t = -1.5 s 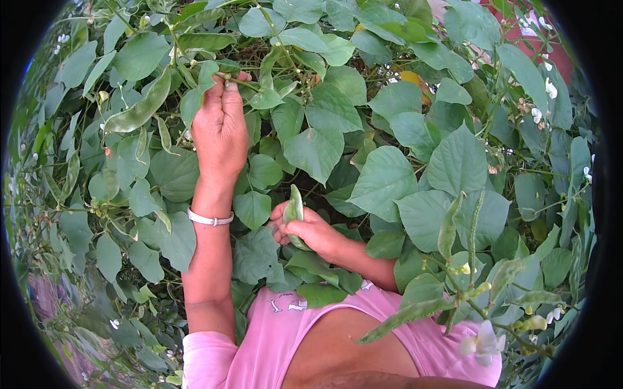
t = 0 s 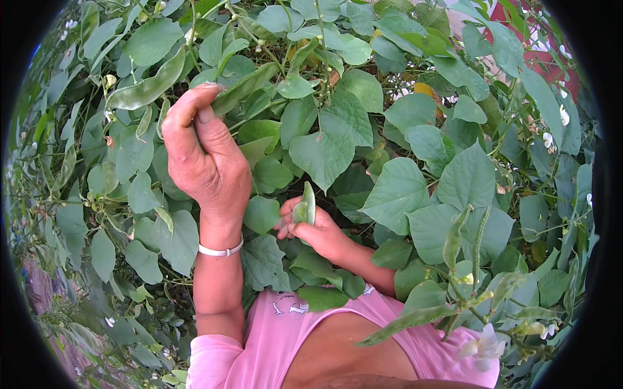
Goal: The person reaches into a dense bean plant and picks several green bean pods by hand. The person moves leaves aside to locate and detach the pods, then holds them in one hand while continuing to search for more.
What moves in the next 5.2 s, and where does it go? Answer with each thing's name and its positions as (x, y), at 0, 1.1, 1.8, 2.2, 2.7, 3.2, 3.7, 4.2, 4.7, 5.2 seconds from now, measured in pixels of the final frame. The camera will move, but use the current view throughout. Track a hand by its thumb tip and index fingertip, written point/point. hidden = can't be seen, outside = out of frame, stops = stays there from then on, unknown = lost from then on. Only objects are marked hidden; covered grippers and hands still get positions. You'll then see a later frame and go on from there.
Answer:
bunch of green bean pods: (306, 206) (318, 214) (303, 265) (308, 263) (306, 264) (292, 266) (251, 211) (210, 147) (181, 92) (177, 96)
long flat green bean pod: (243, 88) (319, 265) (307, 270) (311, 269) (308, 270) (293, 273) hidden hidden hidden hidden
left hand: (199, 105)/(198, 89) (294, 215)/(300, 202) (268, 202)/(261, 182) (201, 196)/(195, 176) (208, 238)/(196, 237) (225, 225)/(168, 206) (212, 171)/(147, 129) (219, 197)/(144, 158) (172, 212)/(164, 189) (241, 208)/(235, 207)
right hand: (292, 228)/(282, 213) (318, 223)/(289, 218) (299, 279)/(284, 271) (306, 282)/(288, 271) (302, 281)/(286, 270) (282, 289)/(268, 260) (251, 240)/(241, 205) (209, 171)/(196, 135) (181, 124)/(175, 98) (174, 124)/(170, 105)

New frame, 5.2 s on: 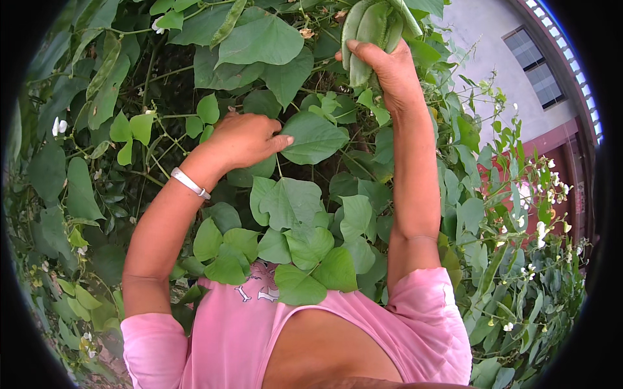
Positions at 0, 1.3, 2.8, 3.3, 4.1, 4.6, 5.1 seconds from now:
bunch of green bean pods: (372, 35) (384, 41) (341, 105) (297, 142) (281, 182) (278, 185) (263, 221)
left hand: (286, 141)/(269, 138) (232, 35)/(228, 31) (239, 48)/(242, 39) (230, 108)/(229, 98) (263, 143)/(257, 114) (275, 162)/(250, 129) (56, 140)/(63, 131)
right hand: (353, 43)/(349, 30) (364, 47)/(364, 31) (324, 111)/(329, 83) (281, 159)/(276, 120) (278, 178)/(252, 152) (258, 198)/(242, 155) (265, 234)/(239, 211)

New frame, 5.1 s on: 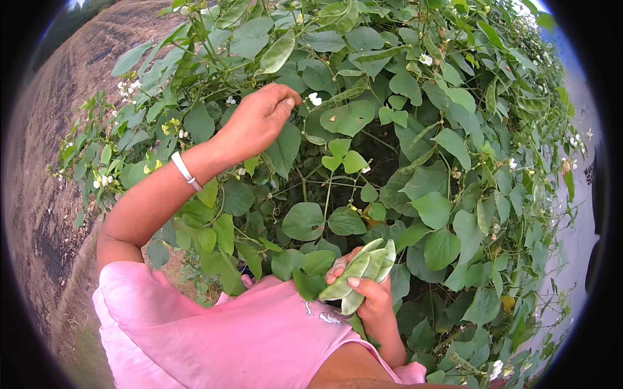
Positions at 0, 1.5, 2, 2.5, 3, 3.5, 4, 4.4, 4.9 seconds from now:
bunch of green bean pods: (361, 274) (355, 266) (356, 262) (352, 264) (342, 265) (337, 267) (325, 271) (332, 268) (349, 264)
flat green bean pod: hidden hidden hidden hidden hidden (264, 57) (245, 55) (244, 61) (258, 7)
left hand: (293, 104)/(296, 104) (277, 26)/(279, 25) (237, 50)/(230, 53) (272, 43)/(270, 40) (265, 32)/(262, 37) (262, 32)/(262, 38) (249, 36)/(254, 32) (245, 25)/(249, 25) outside
right hand: (355, 281)/(353, 256) (350, 276)/(344, 255) (353, 272)/(347, 251) (347, 271)/(341, 251) (337, 275)/(329, 256) (331, 277)/(324, 258) (319, 281)/(313, 261) (325, 279)/(317, 259) (337, 272)/(337, 250)

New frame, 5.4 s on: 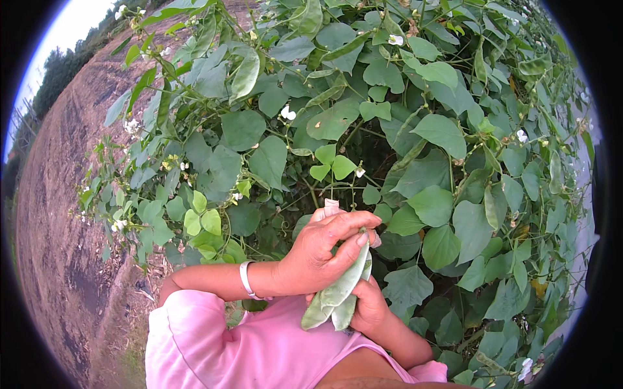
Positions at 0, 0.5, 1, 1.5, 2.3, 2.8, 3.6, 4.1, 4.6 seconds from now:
bunch of green bean pods: (343, 294) (336, 294) (333, 289) (331, 288) (336, 284) (338, 281) (371, 271) (384, 269) (357, 264)
flat green bean pod: (347, 276) (328, 295) (330, 289) (329, 288) (336, 285) (339, 283) hidden hidden hidden
flat green bean pod: hidden hidden hidden (219, 100) (224, 99) (230, 82) (354, 256) hidden hidden
left hand: (360, 238)/(373, 218) (349, 259)/(361, 235) (235, 39)/(244, 35) (247, 61)/(255, 58) (242, 58)/(253, 52) (233, 43)/(240, 38) (350, 236)/(356, 218) (364, 240)/(369, 224) (118, 150)/(122, 148)
right hand: (345, 275)/(321, 262) (349, 275)/(320, 264) (327, 295)/(321, 274) (327, 292)/(320, 272) (331, 285)/(326, 264) (334, 283)/(330, 261) (347, 276)/(361, 253) (356, 271)/(373, 250) (346, 268)/(358, 243)

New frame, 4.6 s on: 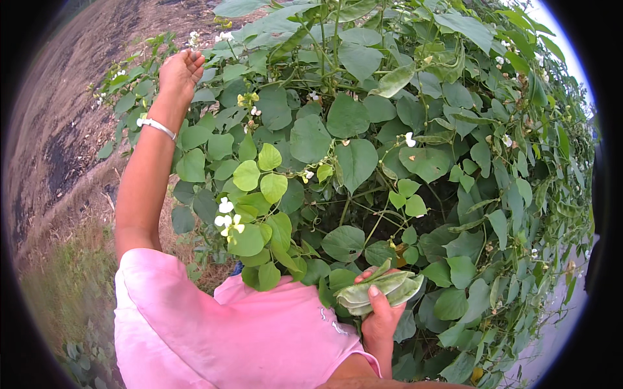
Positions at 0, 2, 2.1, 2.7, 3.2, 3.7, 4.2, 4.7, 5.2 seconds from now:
bunch of green bean pods: (380, 290) (356, 287) (359, 287) (377, 301) (341, 310) (351, 306) (351, 298) (353, 292) (359, 296)
left hand: (188, 50)/(194, 51) (197, 19)/(201, 18) (187, 13)/(191, 12) (395, 266)/(402, 258) (379, 284)/(386, 269) outside (376, 0)/outside outside/(366, 1) outside
right hand: (371, 290)/(387, 271) (346, 287)/(360, 264) (349, 287)/(363, 262) (372, 303)/(380, 272) (343, 299)/(350, 263) (350, 307)/(345, 283) (352, 297)/(348, 280) (355, 291)/(349, 275) unknown

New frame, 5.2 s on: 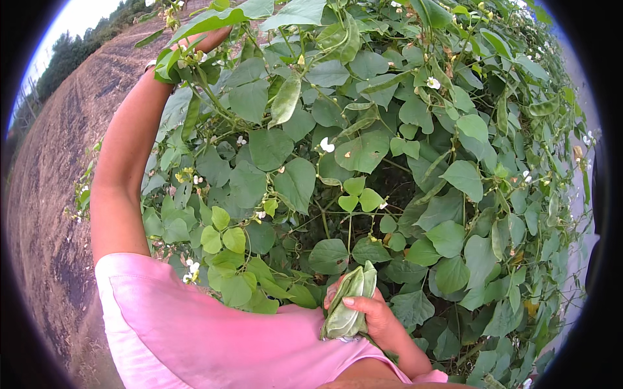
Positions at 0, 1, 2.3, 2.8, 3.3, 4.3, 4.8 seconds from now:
bunch of green bean pods: (355, 304) (369, 307) (360, 295) (361, 288) (362, 288) (357, 291) (355, 291)
left hand: (230, 31)/(231, 24) (317, 255)/(331, 253) (227, 20)/(232, 11) (231, 13)/(250, 4) (227, 3)/(247, 4) (220, 43)/(225, 37) (219, 36)/(224, 42)

